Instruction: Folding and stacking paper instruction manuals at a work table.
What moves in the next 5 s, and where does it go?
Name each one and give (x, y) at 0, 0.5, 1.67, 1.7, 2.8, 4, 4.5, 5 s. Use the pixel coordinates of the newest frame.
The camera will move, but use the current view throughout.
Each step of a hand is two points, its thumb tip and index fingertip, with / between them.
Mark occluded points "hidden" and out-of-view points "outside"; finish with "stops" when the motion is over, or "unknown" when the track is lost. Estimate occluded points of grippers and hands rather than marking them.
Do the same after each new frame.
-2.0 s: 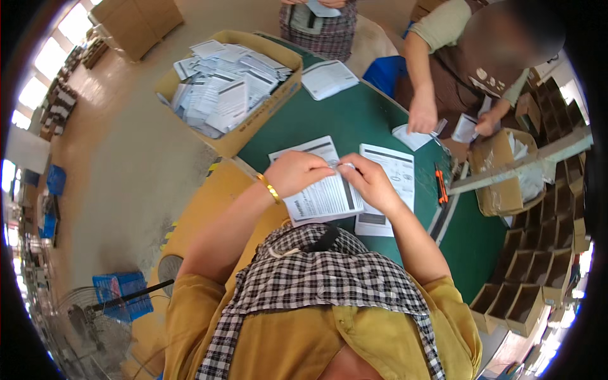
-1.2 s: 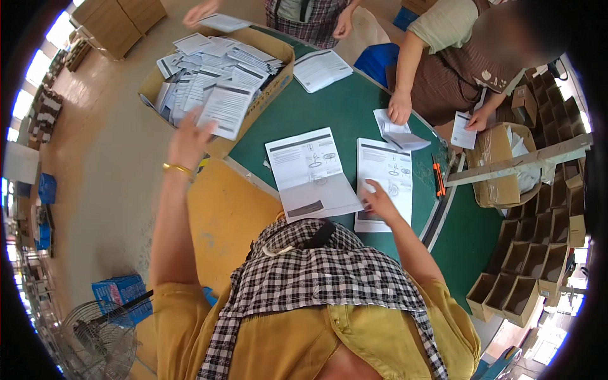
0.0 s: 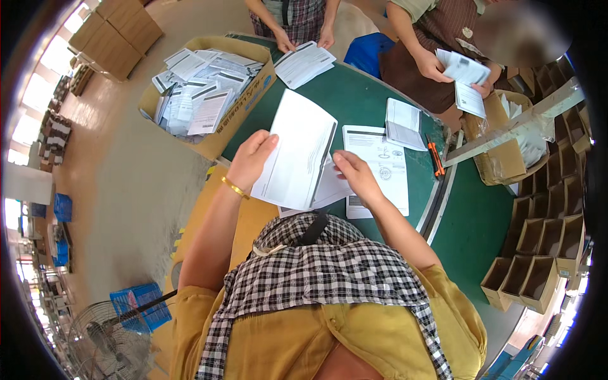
folded white instruction manual: (296, 150) (298, 152) (306, 187) (306, 185) (193, 100) stops
folded white instruction manual: hidden hidden hidden hidden (294, 158) (306, 152) stops
thin pile of creased printed sheets: (328, 185) (328, 185) (328, 185) (328, 185) (293, 156) (305, 152) stops
left hand: (276, 142)/(275, 152) (265, 162)/(269, 155) (296, 166)/(299, 160) (302, 168)/(303, 163) (302, 200)/(300, 187) (304, 183)/(301, 182) (290, 145)/(288, 153) (266, 153)/(265, 147)
right hand: (337, 158)/(336, 153) (329, 140)/(326, 136) (323, 169)/(313, 152) (323, 167)/(314, 150) (335, 171)/(332, 169) (344, 163)/(339, 164) (350, 160)/(351, 149) (335, 147)/(335, 150)

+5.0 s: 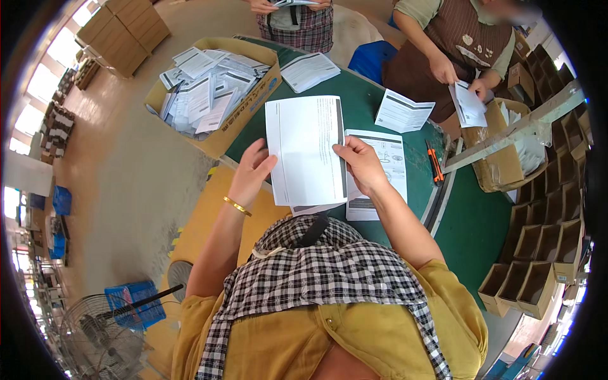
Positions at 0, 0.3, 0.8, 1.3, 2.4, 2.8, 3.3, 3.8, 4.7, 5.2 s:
folded white instruction manual: (306, 150) (309, 160) (306, 183) (308, 168) (203, 125) stops
folded white instruction manual: hidden hidden hidden hidden (302, 155) (313, 169) (309, 156) (314, 164) (308, 191) (310, 177)
left hand: (268, 152)/(267, 147) (278, 163)/(282, 158) (266, 162)/(271, 157) (292, 163)/(291, 163) (300, 185)/(294, 184) (306, 169)/(300, 175) (276, 155)/(277, 158) (287, 165)/(291, 157) (311, 169)/(310, 167) (282, 166)/(283, 166)
right hand: (336, 148)/(336, 151) (341, 154)/(335, 150) (333, 167)/(325, 164) (338, 139)/(337, 141) (340, 168)/(334, 168) (362, 163)/(357, 160) (337, 153)/(336, 152) (342, 159)/(338, 156) (331, 173)/(323, 165) (337, 146)/(340, 150)

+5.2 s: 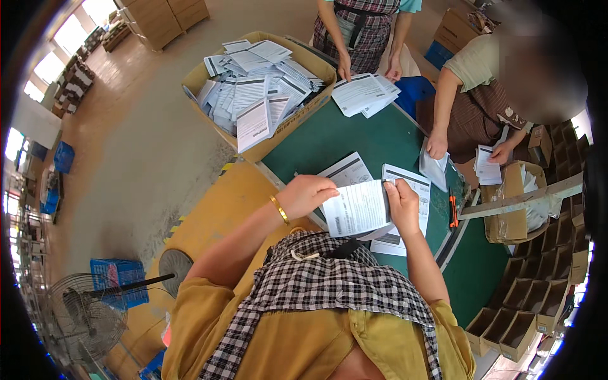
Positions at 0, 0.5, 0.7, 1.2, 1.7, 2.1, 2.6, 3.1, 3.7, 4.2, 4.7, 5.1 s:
folded white instruction manual: (356, 208) (248, 115) (248, 115) (248, 115) (248, 115) (248, 115) (248, 115) (248, 115) (248, 115) (248, 115) hidden hidden
folded white instruction manual: hidden (347, 191) (351, 172) (342, 176) (348, 184) (351, 184) (357, 195) (354, 227) (353, 213) (302, 128) (263, 116) (263, 116)
folded white instruction manual: hidden hidden hidden hidden hidden hidden hidden hidden hidden (343, 191) (337, 177) (337, 183)
thin pile of creased printed sheets: (346, 173) (346, 189) (351, 172) (345, 178) (346, 182) (346, 182) (346, 182) (346, 182) (346, 182) (346, 182) (340, 178) (341, 185)
left hand: (333, 192)/(332, 191) (332, 189)/(332, 179) (352, 204)/(348, 196) (348, 205)/(341, 201) (336, 179)/(330, 186) (312, 182)/(315, 177) (335, 198)/(336, 186) (315, 204)/(322, 210) (355, 200)/(349, 198) (262, 130)/(263, 130) (342, 209)/(342, 199) (345, 211)/(334, 207)
right hand: (388, 184)/(387, 187) (384, 216)/(382, 208) (371, 199)/(374, 198) (372, 203)/(372, 196) (384, 200)/(389, 184) (377, 189)/(376, 187) (388, 195)/(384, 191) (401, 213)/(389, 216) (379, 192)/(379, 189) (417, 188)/(415, 186) (366, 203)/(367, 201) (374, 209)/(375, 196)

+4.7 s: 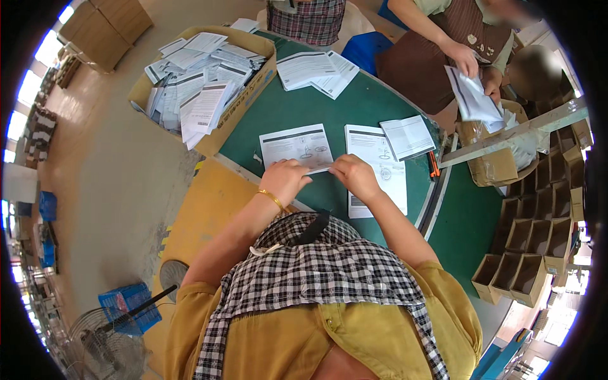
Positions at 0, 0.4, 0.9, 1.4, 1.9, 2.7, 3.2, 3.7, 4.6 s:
folded white instruction manual: (297, 150) (299, 156) (308, 150) (320, 165) (322, 197) (311, 178) (219, 96) (209, 106) (209, 106)
folded white instruction manual: hidden hidden hidden hidden hidden hidden (305, 163) (299, 152) (288, 152)
left hand: (308, 182)/(306, 172) (312, 183)/(301, 182) (281, 150)/(283, 158) (292, 171)/(295, 162) (282, 177)/(286, 177) (310, 162)/(308, 160) (182, 113)/(185, 111) (298, 180)/(296, 177) (278, 155)/(279, 158)
right hand: (333, 171)/(334, 169) (342, 176)/(340, 162) (339, 155)/(334, 154) (353, 161)/(352, 160) (369, 169)/(354, 170) (340, 147)/(339, 146) (383, 157)/(381, 149) (334, 172)/(333, 170) (339, 164)/(333, 165)

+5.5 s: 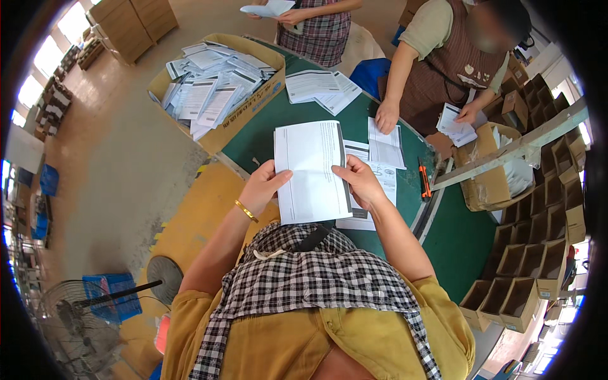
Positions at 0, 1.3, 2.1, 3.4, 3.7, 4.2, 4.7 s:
folded white instruction manual: (312, 172) (315, 200) (237, 81) (199, 107) stops
stack of flat printed sheets: (372, 186) (372, 186) (372, 186) (360, 192) stops
left hand: (289, 174)/(290, 171) (301, 182)/(310, 169) (221, 125)/(226, 108) (329, 194)/(327, 188) (333, 195)/(331, 188) (336, 196)/(324, 181) (341, 200)/(327, 182)
right hand: (334, 168)/(334, 167) (335, 180)/(334, 177) (263, 59)/(267, 63) (393, 206)/(398, 199) (381, 210)/(387, 199) stops

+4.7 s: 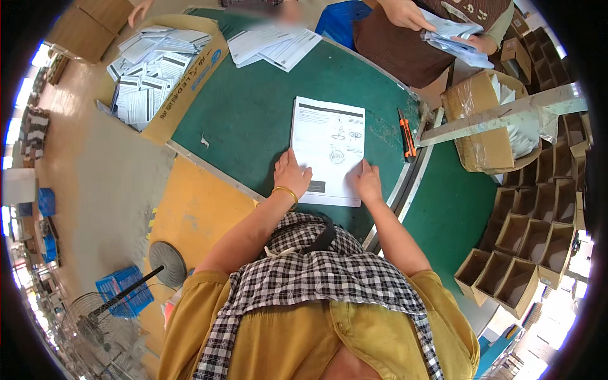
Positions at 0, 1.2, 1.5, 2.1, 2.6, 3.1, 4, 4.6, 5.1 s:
bundle of printed sheets: hidden (224, 119) (236, 124) (234, 98) (244, 149) (248, 128) stops
left hand: (306, 169)/(289, 150) (190, 135)/(194, 123) (209, 135)/(213, 128) (205, 108)/(207, 103) (217, 159)/(226, 153) (222, 148)/(219, 151) (222, 141)/(215, 148) (224, 140)/(215, 145) (230, 135)/(224, 119)
right hand: (355, 176)/(365, 159) (259, 121)/(266, 117) (256, 128)/(264, 121) (254, 102)/(266, 97) (277, 163)/(263, 152) (272, 135)/(287, 126) (274, 132)/(275, 119) (264, 132)/(258, 117) (251, 136)/(252, 118)

